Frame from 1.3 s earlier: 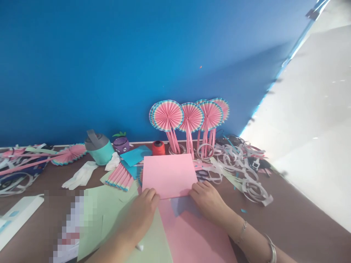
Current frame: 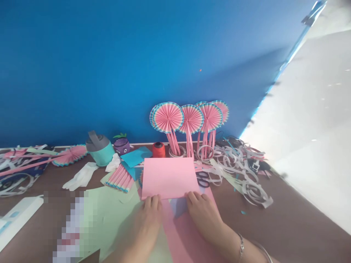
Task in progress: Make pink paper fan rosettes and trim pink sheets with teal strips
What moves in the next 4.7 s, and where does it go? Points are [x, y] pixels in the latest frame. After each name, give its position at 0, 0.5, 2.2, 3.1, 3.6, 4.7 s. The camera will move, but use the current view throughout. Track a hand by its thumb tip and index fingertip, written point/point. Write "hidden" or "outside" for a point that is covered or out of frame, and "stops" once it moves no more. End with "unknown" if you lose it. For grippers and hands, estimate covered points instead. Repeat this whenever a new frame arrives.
pink paper sheet: [169, 178] [169, 178] [145, 163] [145, 166] [146, 168] [146, 169]
black-handled scissors: [202, 179] [202, 179] hidden [187, 206] stops
left hand: [148, 211]/[158, 201] [138, 212]/[145, 211] [149, 170]/[149, 169] [148, 174]/[148, 176] stops
right hand: [196, 206]/[189, 202] [200, 194]/[199, 202] unknown

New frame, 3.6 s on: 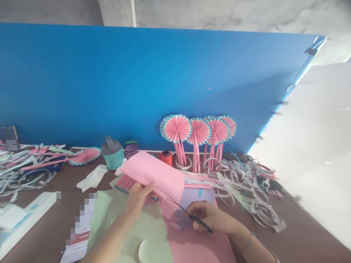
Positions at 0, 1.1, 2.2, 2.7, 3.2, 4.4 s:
pink paper sheet: [154, 175] [155, 176] [157, 176] [157, 177] [159, 179] [166, 184]
left hand: [157, 182]/[155, 183] [157, 183]/[156, 185] [160, 184]/[158, 186] [160, 184]/[159, 186] [161, 186]/[160, 186] [162, 186]/[161, 190]
right hand: [193, 231]/[189, 222] [189, 231]/[187, 223] [186, 230]/[184, 221] [185, 228]/[183, 222] stops

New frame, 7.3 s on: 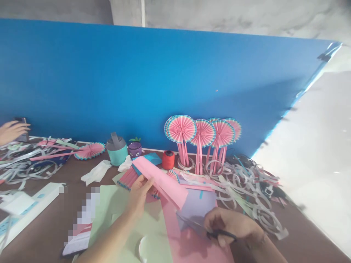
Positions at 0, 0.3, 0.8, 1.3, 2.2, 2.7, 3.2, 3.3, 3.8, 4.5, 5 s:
pink paper sheet: [161, 182] [168, 180] [170, 180] [171, 182] [178, 186] [180, 187] [180, 186] [180, 186] [181, 188] stops
black-handled scissors: [207, 231] [193, 216] [190, 216] [188, 213] [188, 212] [186, 215] stops
left hand: [156, 177]/[155, 177] [164, 183]/[161, 184] [165, 184]/[162, 187] [164, 185]/[164, 186] [172, 191]/[172, 191] [173, 193]/[171, 188] [173, 193]/[171, 188] [173, 193]/[171, 188] [173, 193]/[172, 187] [175, 196]/[173, 191] [170, 188]/[169, 192]
right hand: [225, 251]/[210, 237] [200, 229]/[192, 226] [189, 228]/[185, 226] [189, 225]/[183, 221] [185, 218]/[184, 224] [181, 220]/[186, 228] [183, 224]/[185, 227] [182, 224]/[185, 227] [182, 225]/[182, 226] [178, 222]/[181, 223] [179, 225]/[179, 222]

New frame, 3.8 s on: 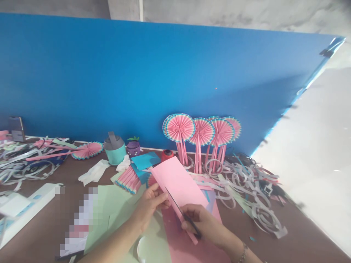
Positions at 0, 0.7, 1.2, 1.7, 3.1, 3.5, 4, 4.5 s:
pink paper sheet: [179, 188] [181, 189] [183, 189] [183, 190] [187, 196] [189, 197] [190, 198] [192, 200]
left hand: [171, 193]/[170, 187] [173, 196]/[171, 191] [168, 188]/[167, 192] [166, 186]/[163, 194] [168, 188]/[164, 196] [167, 187]/[164, 194] [166, 185]/[161, 196] [168, 188]/[163, 198]

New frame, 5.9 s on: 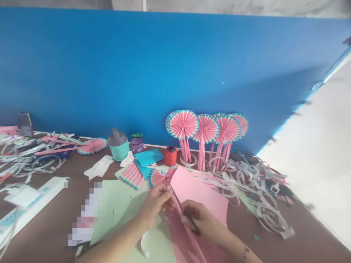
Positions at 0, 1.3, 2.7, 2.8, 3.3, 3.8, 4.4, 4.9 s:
black-handled scissors: [185, 212] [204, 198] [203, 195] stops
narrow folded pink paper strip: [185, 222] [187, 212] [176, 186] [174, 186] [173, 195] [179, 191] [187, 207] [192, 202]
left hand: [175, 188]/[169, 197] [163, 179]/[159, 183] [167, 181]/[168, 181] [173, 185]/[174, 189] [183, 197]/[184, 206] [160, 176]/[160, 183] [167, 183]/[165, 196] [162, 183]/[165, 172]
right hand: [179, 220]/[183, 219] [209, 205]/[204, 197] [192, 200]/[193, 203] [190, 202]/[192, 205] [181, 209]/[183, 215] [195, 203]/[200, 210] [189, 213]/[195, 222] [196, 205]/[202, 215]

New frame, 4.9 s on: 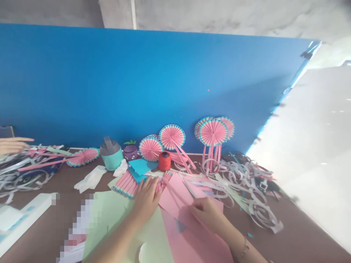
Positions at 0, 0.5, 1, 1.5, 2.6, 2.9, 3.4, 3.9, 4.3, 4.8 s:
black-handled scissors: [195, 197] [195, 197] [195, 197] [195, 197] [201, 200] [195, 199] [196, 205] stops
narrow folded pink paper strip: [186, 205] [187, 207] [189, 203] [189, 204] [190, 213] stops
unfinished pink pleated fan with teal edge: [159, 182] [154, 178] [127, 163] [161, 193] [165, 197] [160, 196] [162, 196] [158, 191] [157, 189] [165, 203]
thin white tape roll: [211, 167] [211, 167] [211, 167] [211, 167] [211, 167] [211, 167] [211, 167] [211, 167] [210, 164] [188, 170]
left hand: [157, 190]/[160, 178] [144, 186]/[146, 188] [124, 174]/[123, 168] [163, 192]/[166, 193] [166, 191]/[166, 197] [161, 189]/[159, 190] [162, 192]/[162, 190] [160, 189]/[158, 189] [158, 185]/[158, 195] [162, 189]/[162, 200]
right hand: [192, 208]/[198, 219] [193, 208]/[201, 221] [194, 204]/[200, 216] [188, 202]/[186, 210] [198, 192]/[194, 195] [195, 200]/[189, 200] [204, 192]/[197, 189] [202, 184]/[196, 175] [200, 165]/[198, 164] [193, 167]/[192, 164]

